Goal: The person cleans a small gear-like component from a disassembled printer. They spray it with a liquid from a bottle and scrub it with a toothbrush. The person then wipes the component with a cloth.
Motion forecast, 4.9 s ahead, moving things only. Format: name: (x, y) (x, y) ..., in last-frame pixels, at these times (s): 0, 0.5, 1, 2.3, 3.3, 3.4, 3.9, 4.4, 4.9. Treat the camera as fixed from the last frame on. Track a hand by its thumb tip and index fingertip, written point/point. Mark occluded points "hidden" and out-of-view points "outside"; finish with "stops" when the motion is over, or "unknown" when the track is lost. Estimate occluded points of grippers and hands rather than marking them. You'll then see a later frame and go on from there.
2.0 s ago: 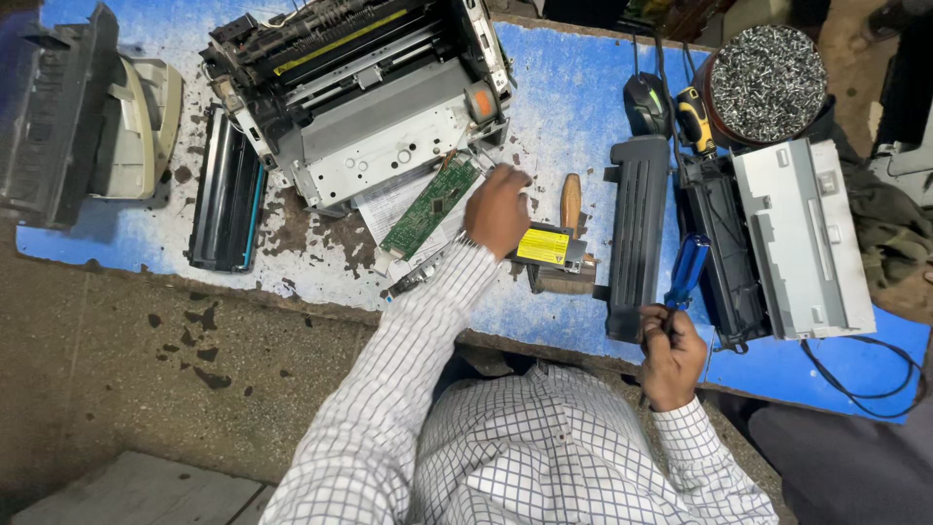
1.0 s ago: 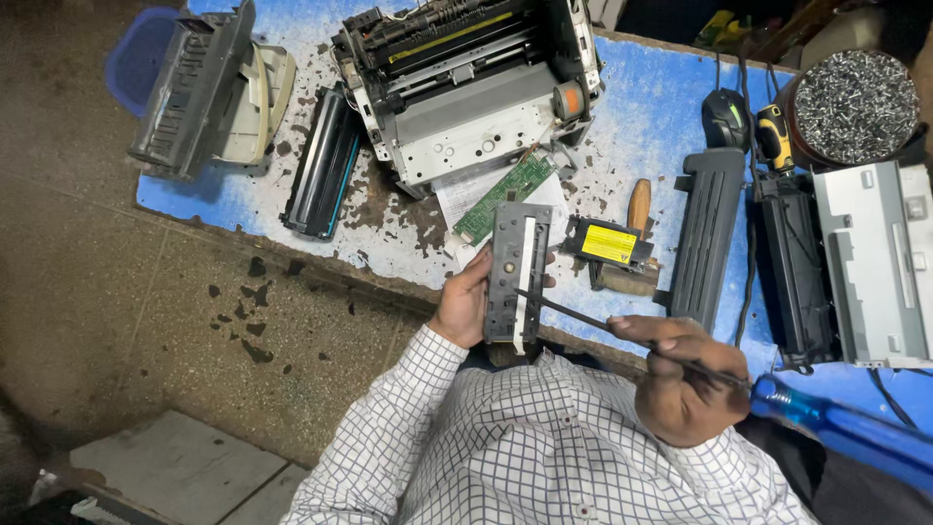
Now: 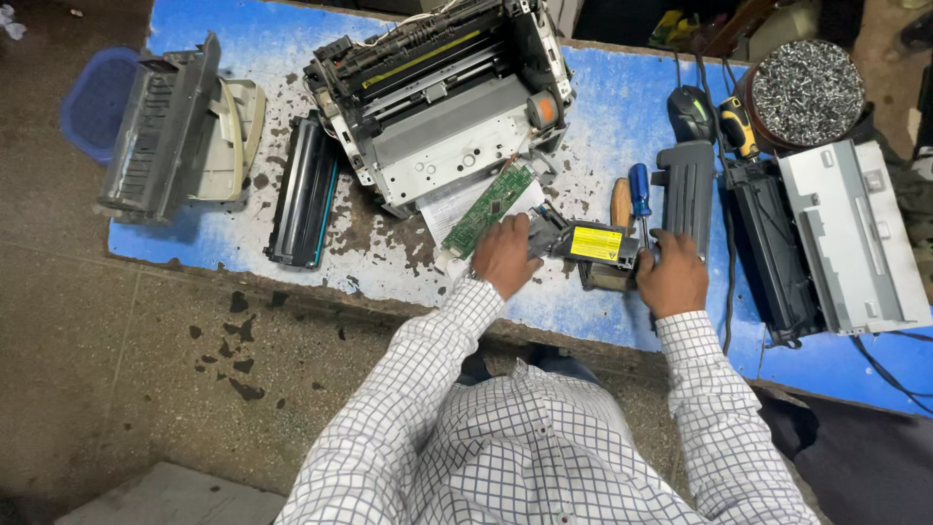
black plastic scanner housing: (534, 236) (504, 254) stops
small motor board with gear-like copper coil: hidden (519, 274) (516, 320) (469, 267) (517, 266) (523, 264) (538, 275) (545, 288) (558, 304)
small round metal rotor: hidden hidden (512, 320) (456, 273) (503, 272) (509, 271) (524, 278) (534, 290) (545, 307)
left hand: (541, 265)/(523, 227) (528, 302)/(533, 274) (507, 335)/(509, 306) (441, 277)/(436, 273) (492, 296)/(490, 285) (498, 295)/(495, 287) (514, 300)/(512, 296) (523, 301)/(522, 292) (534, 320)/(526, 308)
right hand: (647, 252)/(657, 235) (564, 292)/(564, 265) (532, 325)/(527, 304) (467, 264)/(459, 250) (520, 254)/(512, 242) (524, 254)/(517, 239) (538, 268)/(530, 253) (541, 310)/(533, 278) (549, 318)/(537, 289)

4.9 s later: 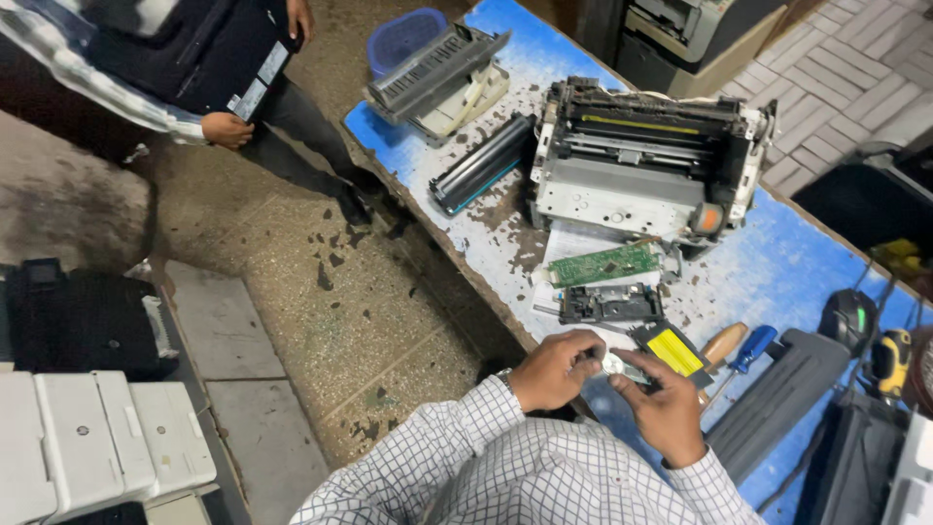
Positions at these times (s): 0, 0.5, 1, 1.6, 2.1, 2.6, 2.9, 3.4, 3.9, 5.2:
small motor board with gear-like copper coil: (624, 369) (635, 365) (630, 364) (632, 358) (615, 353) (626, 347) (682, 380) (693, 390) (676, 371) (577, 331)
small round metal rotor: (612, 363) (627, 352) (624, 357) (620, 347) (611, 348) (625, 343) (681, 375) (692, 385) (673, 365) (585, 329)
left hand: (596, 365)/(598, 351) (604, 353)/(606, 342) (609, 351)/(605, 343) (602, 343)/(608, 330) (597, 347)/(603, 336) (581, 323)/(586, 316) (580, 312)/(582, 305) (615, 306)/(620, 297) (593, 323)/(603, 274) (580, 333)/(584, 311)
right hand: (608, 375)/(616, 347) (619, 369)/(638, 341) (620, 376)/(640, 352) (612, 359)/(631, 331) (612, 362)/(623, 337) (627, 357)/(632, 334) (679, 384)/(691, 365) (685, 399)/(696, 384) (671, 376)/(681, 361) (585, 334)/(595, 312)

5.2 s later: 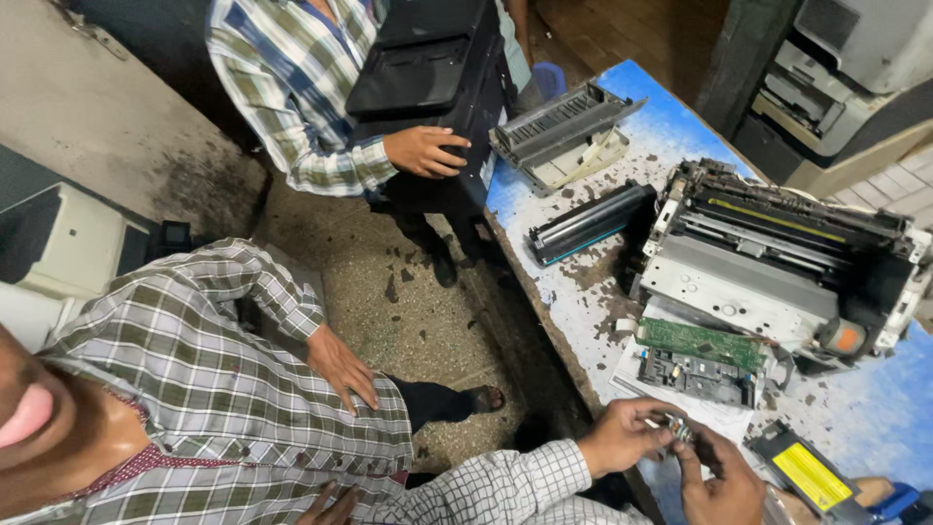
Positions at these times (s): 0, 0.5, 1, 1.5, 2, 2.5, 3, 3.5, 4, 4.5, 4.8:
small motor board with gear-like copper coil: (671, 429) (692, 412) (713, 436) (682, 431) (669, 421) (649, 435) (670, 442) (677, 443) (695, 476) stops
small round metal rotor: (681, 430) (758, 446) (781, 466) (791, 479) (745, 473) (757, 458) stops
left hand: (673, 432)/(683, 410) (682, 394)/(705, 382) (709, 411)/(727, 408) (685, 402)/(709, 407) (680, 393)/(702, 407) (657, 441)/(672, 430) (688, 458)/(700, 451) (697, 461)/(719, 451) outside (641, 478)/(608, 475) (649, 381)/(641, 363)
right hand: (681, 436)/(697, 416) (780, 472)/(752, 437) (805, 494)/(771, 450) (816, 504)/(776, 461) (733, 477)/(754, 466) outside outside outside outside outside outside

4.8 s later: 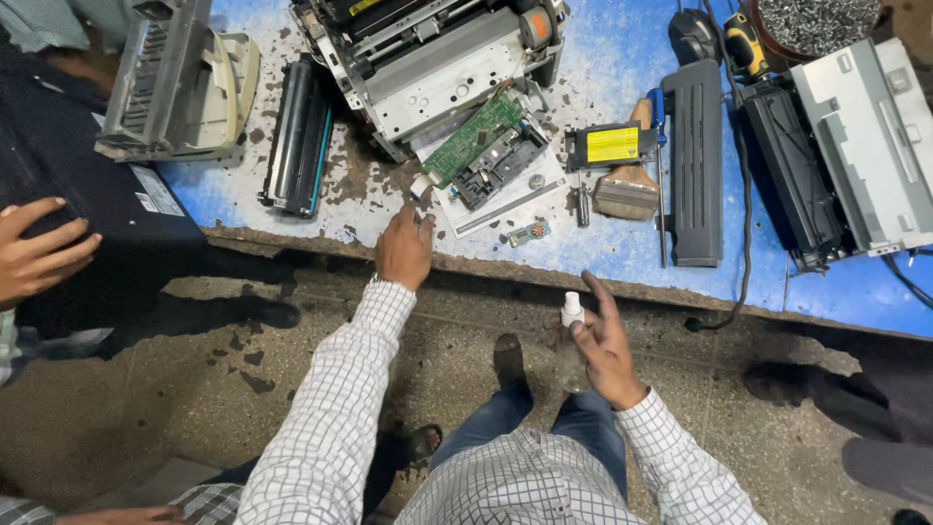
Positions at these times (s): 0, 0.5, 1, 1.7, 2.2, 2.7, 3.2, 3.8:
small clear spray bottle: (577, 324) (585, 324) (565, 256) (546, 251) (547, 251) (549, 251) (556, 249) (559, 250)
left hand: (431, 217)/(413, 213) (495, 247)/(480, 234) (519, 248)/(513, 233) (515, 257)/(515, 233) stops
right hand: (573, 323)/(590, 271) (613, 289)/(601, 249) (555, 259)/(566, 226) (543, 255)/(553, 231) (542, 252)/(550, 228) (542, 251)/(551, 233) (549, 247)/(560, 229) (555, 252)/(561, 227)

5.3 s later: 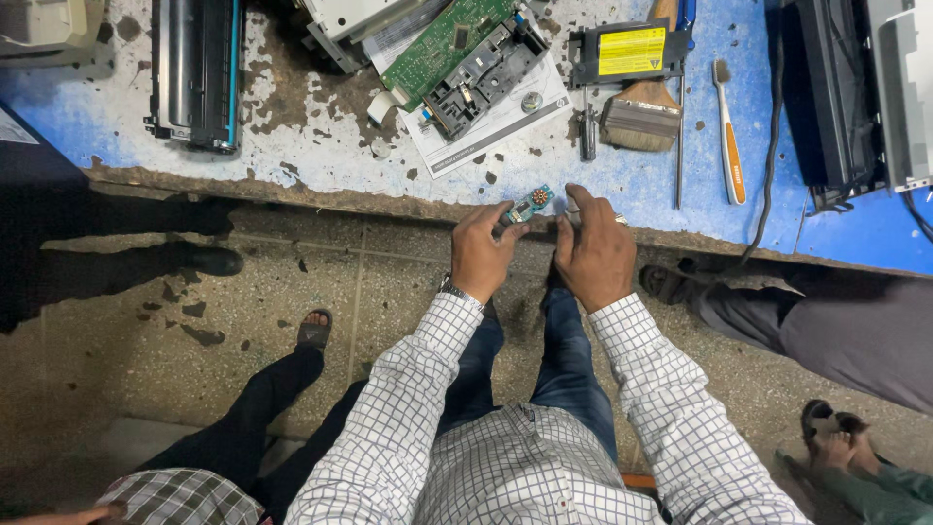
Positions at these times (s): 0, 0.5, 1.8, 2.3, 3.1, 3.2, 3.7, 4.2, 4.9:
small motor board with gear-like copper coil: (526, 206) (526, 208) (527, 205) (528, 201) (538, 212) (533, 200) (544, 227) (545, 226) (555, 217)
small clear spray bottle: (570, 216) (575, 215) (739, 118) stops
white and orange toothbrush: (727, 134) (727, 134) (724, 133) (747, 204) (553, 254) (545, 228) (568, 249) (568, 243) (572, 241)
left hand: (526, 227)/(510, 202) (524, 224)/(510, 203) (521, 223)/(511, 202) (528, 221)/(517, 200) (529, 220)/(519, 201) (529, 223)/(518, 202) (537, 222)/(523, 209) (553, 225)/(546, 212) (561, 235)/(553, 223)
right hand: (564, 220)/(573, 191) (567, 217)/(576, 187) (741, 153)/(771, 131) (718, 240)/(719, 220) (558, 262)/(557, 231) (557, 265)/(556, 237) (572, 270)/(576, 239) (571, 278)/(578, 247) (574, 283)/(586, 252)

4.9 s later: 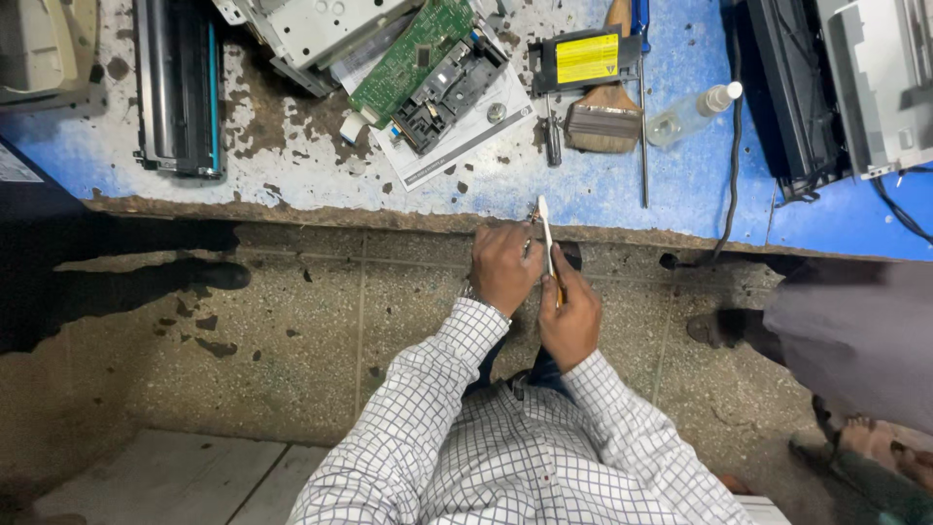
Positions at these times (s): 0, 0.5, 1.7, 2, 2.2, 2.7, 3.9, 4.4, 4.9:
small motor board with gear-like copper coil: (531, 227) (536, 239) (515, 212) (518, 213) (516, 219) (502, 214) (507, 214) (497, 211) (497, 200)
white and orange toothbrush: (550, 249) (550, 264) (544, 249) (539, 244) (536, 249) (543, 249) (569, 241) (555, 229) (552, 233)
left hand: (537, 244)/(529, 234) (540, 238)/(533, 229) (511, 223)/(503, 220) (513, 225)/(507, 222) (509, 227)/(505, 224) (500, 225)/(490, 222) (492, 213)/(487, 219) (511, 223)/(499, 199) (510, 201)/(503, 186)
right hand: (552, 292)/(562, 260) (547, 286)/(557, 253) (547, 270)/(547, 242) (537, 274)/(547, 242) (539, 281)/(546, 248) (553, 282)/(557, 248) (582, 273)/(573, 246) (573, 251)/(561, 223) (578, 258)/(563, 228)

